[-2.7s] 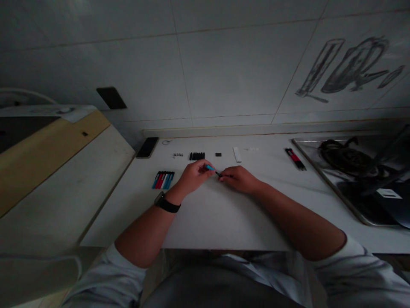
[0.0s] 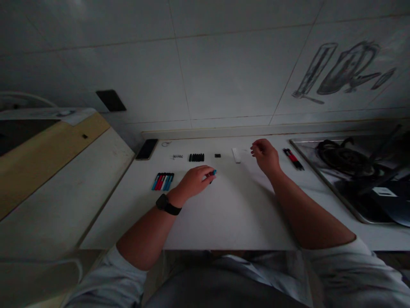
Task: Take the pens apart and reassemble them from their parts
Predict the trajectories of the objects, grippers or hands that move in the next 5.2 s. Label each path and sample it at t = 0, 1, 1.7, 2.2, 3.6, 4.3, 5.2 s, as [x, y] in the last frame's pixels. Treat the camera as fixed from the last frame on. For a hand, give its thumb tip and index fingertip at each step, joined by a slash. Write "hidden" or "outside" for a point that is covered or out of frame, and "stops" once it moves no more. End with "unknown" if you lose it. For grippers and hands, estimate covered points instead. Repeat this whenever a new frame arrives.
blue pen barrel: [213, 174] [216, 174] [224, 181] [231, 187] stops
black pen grip section: hidden hidden hidden hidden [218, 157] [218, 165] [218, 168]
small silver pen tip: hidden hidden hidden hidden [202, 159] [211, 165] [212, 168]
left hand: [215, 177]/[216, 176] [217, 178]/[217, 177] [178, 159]/[176, 153] [176, 164]/[177, 161] [202, 161]/[201, 160] [211, 167]/[209, 165] [213, 169]/[211, 169]
right hand: [252, 146]/[252, 146] [219, 174]/[218, 171] [226, 184]/[223, 186] [225, 177]/[223, 175] [219, 158]/[215, 156] [221, 167]/[220, 164] [222, 168]/[218, 168]

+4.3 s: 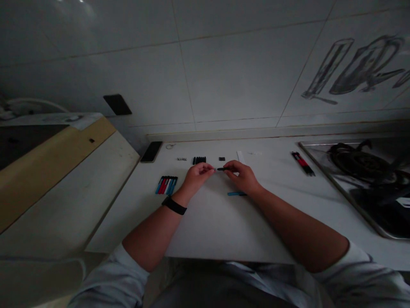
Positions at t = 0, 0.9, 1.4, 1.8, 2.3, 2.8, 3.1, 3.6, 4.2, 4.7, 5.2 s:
left hand: [215, 171]/[213, 169] [217, 173]/[214, 174] [216, 172]/[214, 171] [216, 172]/[213, 171] [216, 172]/[213, 172] [217, 175]/[215, 174] [218, 179]/[218, 178] [215, 174]/[215, 174] stops
right hand: [225, 171]/[224, 168] [226, 173]/[222, 172] [225, 173]/[224, 170] [225, 174]/[224, 171] [225, 173]/[223, 173] [226, 172]/[223, 173] [223, 176]/[220, 174] [231, 161]/[225, 158] [233, 159]/[231, 160] [235, 158]/[232, 160] [228, 160]/[226, 158]

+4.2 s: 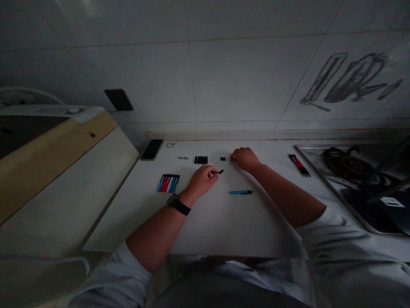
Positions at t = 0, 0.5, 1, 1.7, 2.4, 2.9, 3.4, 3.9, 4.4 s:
thin white pen refill: hidden hidden hidden hidden [244, 161] [245, 164] [243, 172] [230, 172] [227, 175]
right hand: [233, 160]/[232, 160] [236, 159]/[232, 161] [231, 160]/[228, 158] [226, 170]/[224, 170] [250, 165]/[245, 162] [252, 166]/[247, 165] [245, 175]/[244, 176] [237, 171]/[233, 173] [231, 175]/[228, 176]

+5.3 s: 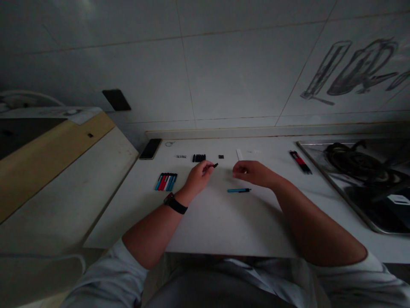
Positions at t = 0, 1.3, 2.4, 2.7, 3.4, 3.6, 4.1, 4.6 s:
blue pen barrel: [238, 190] [232, 170] [227, 173] [228, 171] [226, 172] [231, 164] [230, 164] [228, 161]
black pen grip section: [214, 166] [218, 169] [219, 174] [218, 170] [219, 173] [218, 167] [221, 172] [217, 165]
left hand: [212, 168]/[214, 167] [215, 171]/[217, 170] [216, 171]/[216, 177] [217, 171]/[217, 167] [216, 171]/[215, 177] [213, 168]/[214, 171] [219, 175]/[218, 177] [213, 167]/[213, 170]
right hand: [233, 174]/[234, 174] [229, 169]/[228, 169] [226, 173]/[225, 173] [226, 172]/[225, 171] [226, 172]/[225, 172] [231, 165]/[231, 161] [238, 156]/[240, 155] [235, 161]/[235, 156]

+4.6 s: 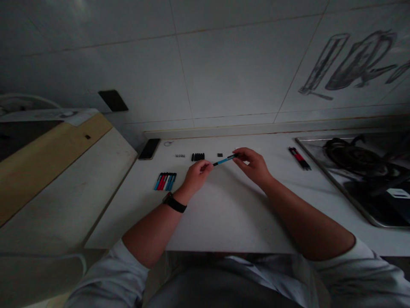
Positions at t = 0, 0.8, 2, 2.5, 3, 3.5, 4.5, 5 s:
blue pen barrel: [226, 159] [227, 160] [228, 161] [246, 152] [247, 150] [259, 144] [278, 154] [285, 157]
black pen grip section: [216, 163] [213, 163] [220, 171] [238, 158] [238, 158] [249, 151] [281, 163] [292, 167]
small silver pen tip: hidden hidden hidden [233, 163] [232, 162] [243, 156] hidden hidden
left hand: [212, 166]/[212, 168] [212, 166]/[210, 162] [220, 174]/[217, 172] [214, 166]/[218, 171] [214, 167]/[219, 172] stops
right hand: [233, 159]/[233, 154] [233, 160]/[231, 158] [236, 154]/[238, 150] [254, 143]/[259, 142] [255, 143]/[260, 142] [268, 135]/[275, 135] [284, 151]/[282, 149] [296, 148]/[296, 148]

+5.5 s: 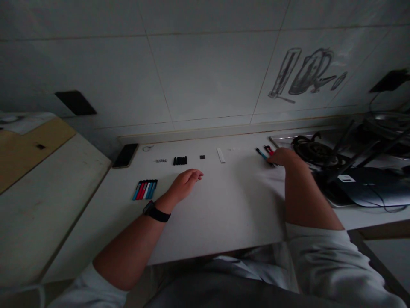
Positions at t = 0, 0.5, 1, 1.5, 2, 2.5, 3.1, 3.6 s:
blue pen barrel: hidden hidden hidden hidden hidden [153, 184] [182, 178] [188, 176]
left hand: [198, 172]/[202, 176] [199, 173]/[203, 176] [199, 173]/[203, 177] [201, 175]/[204, 178] [189, 170]/[191, 172] [155, 185]/[153, 182] [182, 181]/[181, 179] [185, 180]/[185, 179]

